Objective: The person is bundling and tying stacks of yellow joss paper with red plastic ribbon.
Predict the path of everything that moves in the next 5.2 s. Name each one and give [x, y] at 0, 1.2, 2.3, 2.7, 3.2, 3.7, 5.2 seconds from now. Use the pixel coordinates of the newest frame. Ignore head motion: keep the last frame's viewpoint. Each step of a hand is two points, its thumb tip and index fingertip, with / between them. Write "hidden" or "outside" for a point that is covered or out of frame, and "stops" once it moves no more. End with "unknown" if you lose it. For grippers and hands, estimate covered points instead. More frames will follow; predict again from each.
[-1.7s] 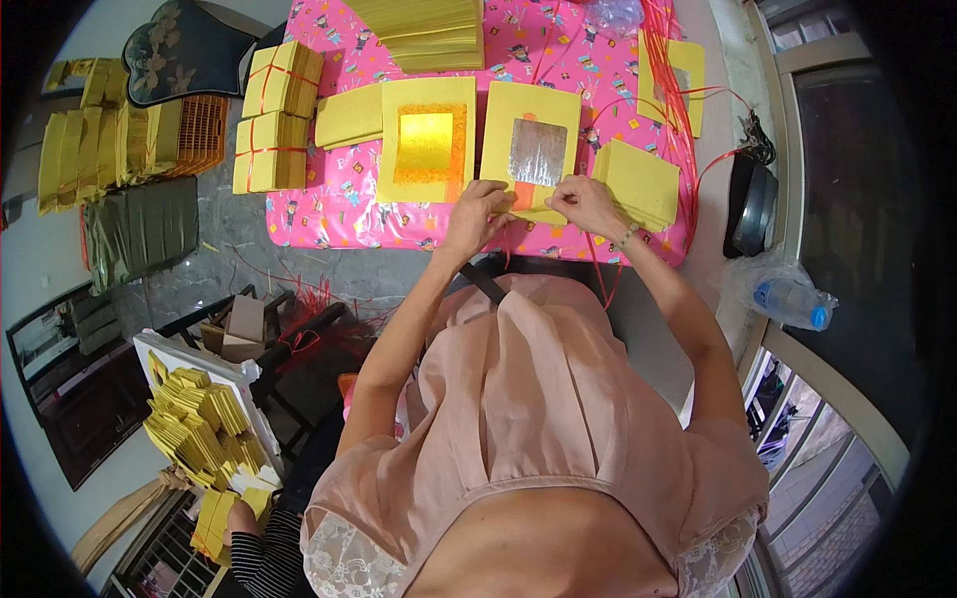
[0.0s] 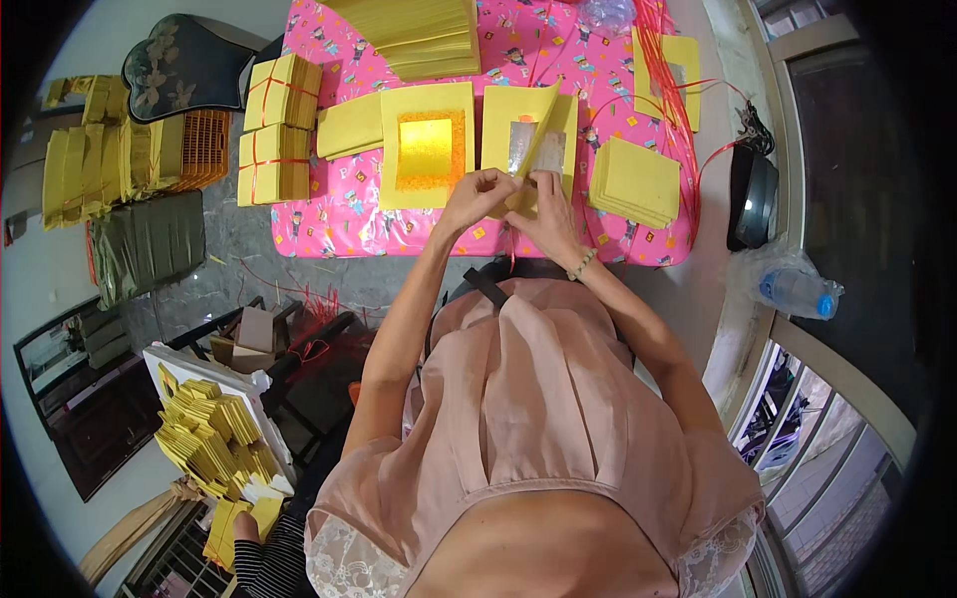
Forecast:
yellow joss paper with silver foil: [537, 142] [539, 151] [537, 124] [533, 120] [531, 123] stops
left hand: [517, 181]/[514, 192] [513, 174]/[511, 189] [542, 182]/[555, 139] [552, 177]/[552, 130] [550, 178]/[550, 132] [551, 182]/[544, 134] [550, 203]/[541, 145]
right hand: [510, 215]/[532, 179] [555, 187]/[555, 157] [567, 143]/[568, 140] [554, 97]/[566, 83] [535, 106]/[532, 96] [535, 108]/[532, 97] [553, 192]/[549, 154]

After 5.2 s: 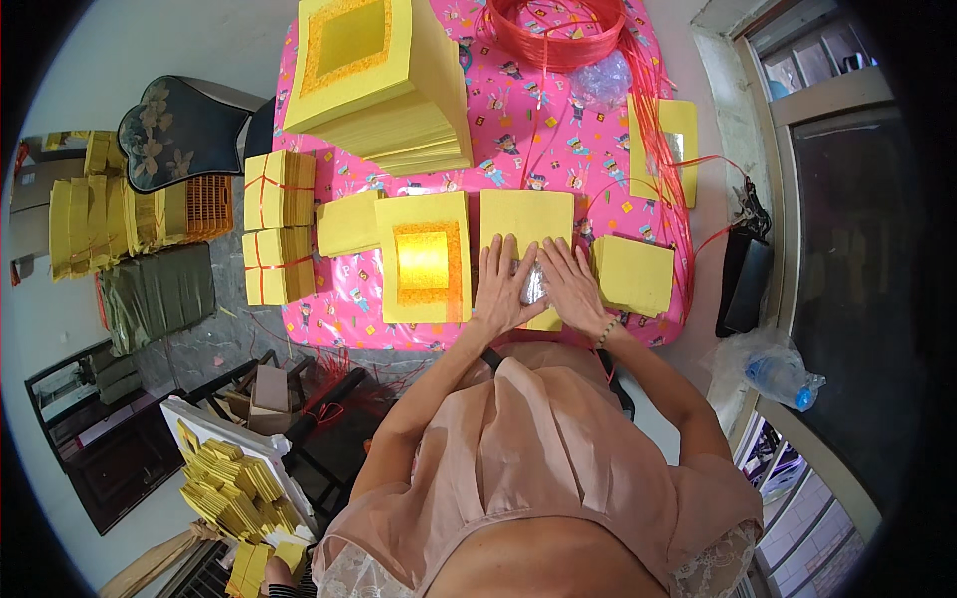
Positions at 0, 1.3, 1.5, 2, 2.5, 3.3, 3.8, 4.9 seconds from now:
yellow joss paper with silver foil: [526, 224] [525, 225] [528, 228] [537, 225] [629, 266] [628, 272] stops
left hand: [545, 300]/[535, 245] [529, 305]/[505, 242] [504, 273]/[501, 237] [502, 220]/[494, 204] [597, 269]/[590, 252] [600, 280]/[592, 258] [519, 311]/[526, 285] [502, 317]/[504, 303]
right hand: [547, 287]/[543, 250] [539, 278]/[532, 247] [545, 259]/[537, 237] [563, 245]/[563, 229] [651, 281]/[663, 271] [612, 279]/[636, 252] [611, 278]/[632, 250] [547, 313]/[551, 309]

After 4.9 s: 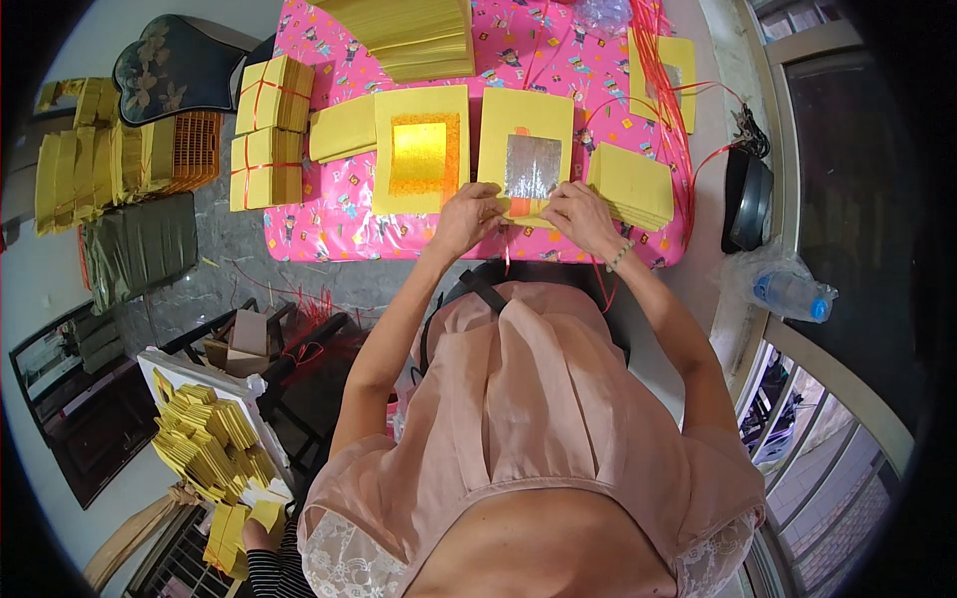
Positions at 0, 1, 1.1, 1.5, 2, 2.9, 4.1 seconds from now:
yellow joss paper with silver foil: [526, 154] [523, 152] [523, 152] [523, 150] [522, 116] [526, 100] [527, 102]
left hand: [499, 221]/[502, 207] [501, 212]/[498, 205] [501, 210]/[497, 203] [500, 212]/[495, 204] [529, 208]/[539, 171] [545, 178]/[549, 133] [543, 193]/[532, 145]
right hand: [547, 218]/[551, 215] [548, 210]/[555, 210] [547, 211]/[554, 210] [541, 219]/[549, 207] [553, 138]/[558, 134] [520, 112]/[522, 97] [520, 114]/[522, 99]

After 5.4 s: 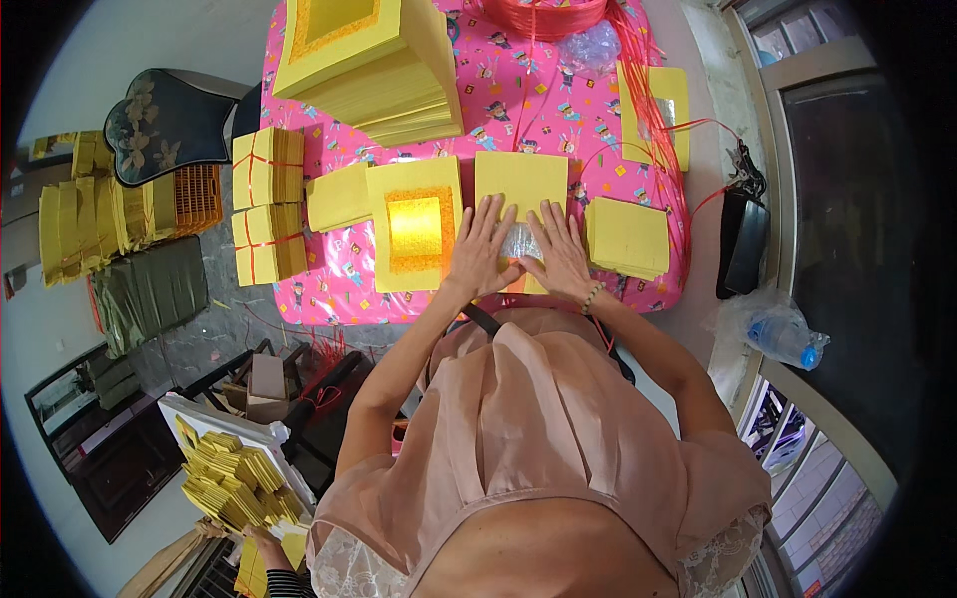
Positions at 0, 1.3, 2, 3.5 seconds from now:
yellow joss paper with silver foil: [522, 187] [522, 180] [630, 226] [634, 244]
left hand: [524, 265]/[512, 207] [482, 186]/[468, 170] [599, 231]/[598, 223] [554, 262]/[555, 234]
right hand: [526, 257]/[536, 212] [539, 210]/[535, 194] [654, 237]/[668, 216] [655, 247]/[657, 235]

